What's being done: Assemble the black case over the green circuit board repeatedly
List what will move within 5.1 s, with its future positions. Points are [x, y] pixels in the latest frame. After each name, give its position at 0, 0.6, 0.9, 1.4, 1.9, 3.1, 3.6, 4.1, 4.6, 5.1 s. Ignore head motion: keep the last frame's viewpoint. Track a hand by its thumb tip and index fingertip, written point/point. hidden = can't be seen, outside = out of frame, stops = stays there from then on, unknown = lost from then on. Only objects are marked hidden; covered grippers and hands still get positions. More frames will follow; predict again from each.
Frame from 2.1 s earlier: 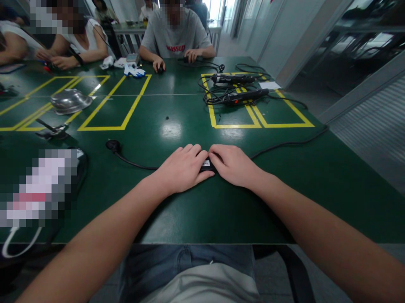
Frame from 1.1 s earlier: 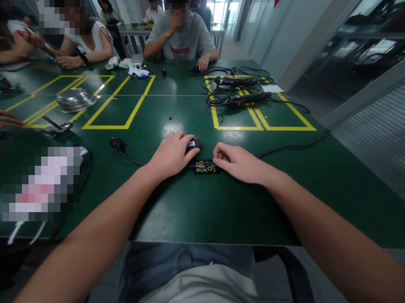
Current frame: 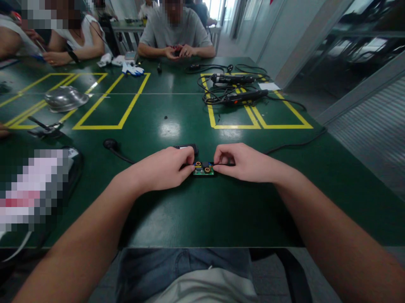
black case cover with white label: [189, 148] [189, 148] [189, 148] [189, 148] [189, 148] [191, 150] [204, 160] [206, 166] stops
green circuit board with power cord: [203, 168] [205, 156] [203, 166] [202, 168] [203, 168] [204, 169] [210, 171] hidden hidden hidden
left hand: [192, 167]/[189, 170] [187, 157]/[187, 156] [186, 164]/[184, 165] [185, 169]/[185, 169] [185, 169]/[184, 171] [194, 159]/[193, 162] [205, 166]/[209, 154] [204, 177]/[210, 163] [205, 177]/[213, 155] [208, 175]/[207, 162]
right hand: [213, 169]/[217, 168] [221, 161]/[224, 155] [219, 168]/[220, 164] [218, 172]/[219, 168] [217, 170]/[218, 170] [215, 171]/[216, 171] [224, 157]/[219, 152] [211, 160]/[213, 165] [211, 160]/[212, 166] [206, 159]/[214, 166]

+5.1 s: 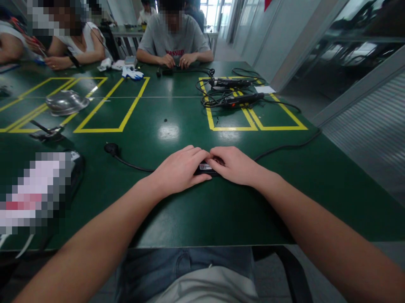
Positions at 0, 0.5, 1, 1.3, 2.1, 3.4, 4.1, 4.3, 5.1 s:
black case cover with white label: [206, 167] [206, 167] [205, 167] [205, 167] [206, 166] [194, 170] stops
black case bottom shell: [206, 173] [207, 173] [209, 174] [209, 174] [210, 173] [196, 177] stops
left hand: [207, 176]/[207, 164] [208, 177]/[206, 164] [206, 173]/[203, 166] [206, 174]/[203, 166] [206, 175]/[203, 165] [196, 181]/[191, 171] [197, 177]/[195, 170] stops
right hand: [205, 161]/[213, 167] [205, 161]/[211, 167] [203, 161]/[208, 165] [203, 161]/[208, 165] [204, 161]/[207, 165] [210, 174]/[211, 175] stops

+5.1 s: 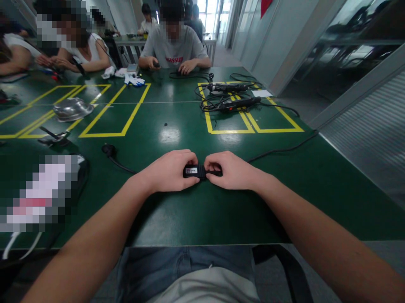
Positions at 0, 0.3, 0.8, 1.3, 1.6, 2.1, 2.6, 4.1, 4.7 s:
black case cover with white label: [194, 171] [193, 166] [186, 155] stops
left hand: [195, 179]/[194, 171] [198, 174]/[194, 167] [188, 162]/[191, 152] [188, 162]/[190, 153] [189, 162]/[190, 153] [181, 178]/[175, 175] [183, 179]/[175, 176] [177, 176]/[174, 174] [183, 158]/[186, 154]

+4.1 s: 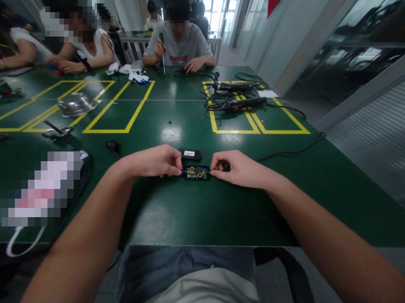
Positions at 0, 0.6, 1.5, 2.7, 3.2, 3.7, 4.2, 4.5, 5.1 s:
black case cover with white label: [190, 154] [190, 154] [197, 164] [204, 166] [199, 167] [199, 169] [197, 171] stops
black case bottom shell: [197, 178] [197, 178] [199, 174] [204, 172] [200, 173] [199, 174] stops
left hand: [180, 175]/[178, 173] [186, 157]/[190, 153] [195, 169]/[200, 163] [196, 173]/[197, 169] [196, 176]/[198, 168] [203, 181]/[199, 172] [203, 182]/[199, 173] [204, 180]/[201, 170] [194, 178]/[195, 167]
right hand: [210, 173]/[213, 175] [210, 172]/[213, 172] [213, 177]/[203, 159] [201, 176]/[204, 169] [201, 177]/[207, 171] [206, 181]/[208, 173] [203, 185]/[209, 172] [203, 184]/[208, 169] [200, 182]/[203, 168]

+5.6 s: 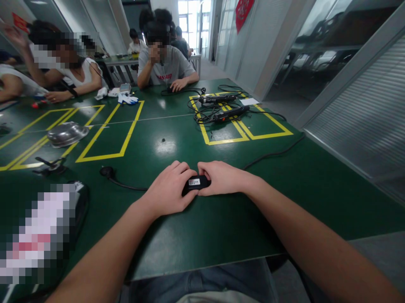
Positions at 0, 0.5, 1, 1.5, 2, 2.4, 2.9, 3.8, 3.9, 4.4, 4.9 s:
black case cover with white label: [196, 182] [195, 182] [196, 178] [194, 174] [189, 169] stops
left hand: [196, 191]/[195, 182] [196, 191]/[196, 182] [196, 184]/[194, 180] [195, 178]/[188, 176] [190, 172]/[185, 169] [185, 172]/[183, 164] [186, 187]/[182, 188] [180, 189]/[178, 191] [181, 188]/[178, 190] [182, 188]/[178, 189] [182, 187]/[183, 188]
right hand: [199, 194]/[201, 180] [198, 194]/[201, 180] [198, 194]/[200, 180] [197, 195]/[194, 176] [199, 196]/[189, 162] [200, 191]/[198, 173] [205, 189]/[207, 183] [209, 186]/[212, 184] stops

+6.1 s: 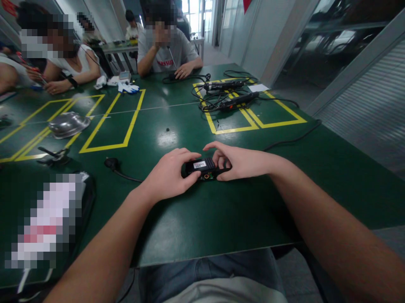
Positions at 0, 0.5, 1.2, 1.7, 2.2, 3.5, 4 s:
black case cover with white label: [200, 165] [203, 172] [203, 172] [204, 174] [204, 173] [193, 158] [190, 158]
left hand: [198, 173]/[201, 160] [200, 181]/[204, 168] [200, 181]/[205, 167] [202, 181]/[204, 171] [202, 181]/[204, 170] [191, 166]/[188, 169] [192, 178]/[190, 180]
right hand: [217, 181]/[203, 155] [211, 182]/[209, 172] [210, 180]/[207, 172] [211, 180]/[212, 175] [210, 180]/[209, 175] [215, 176]/[216, 171] [215, 176]/[217, 174]

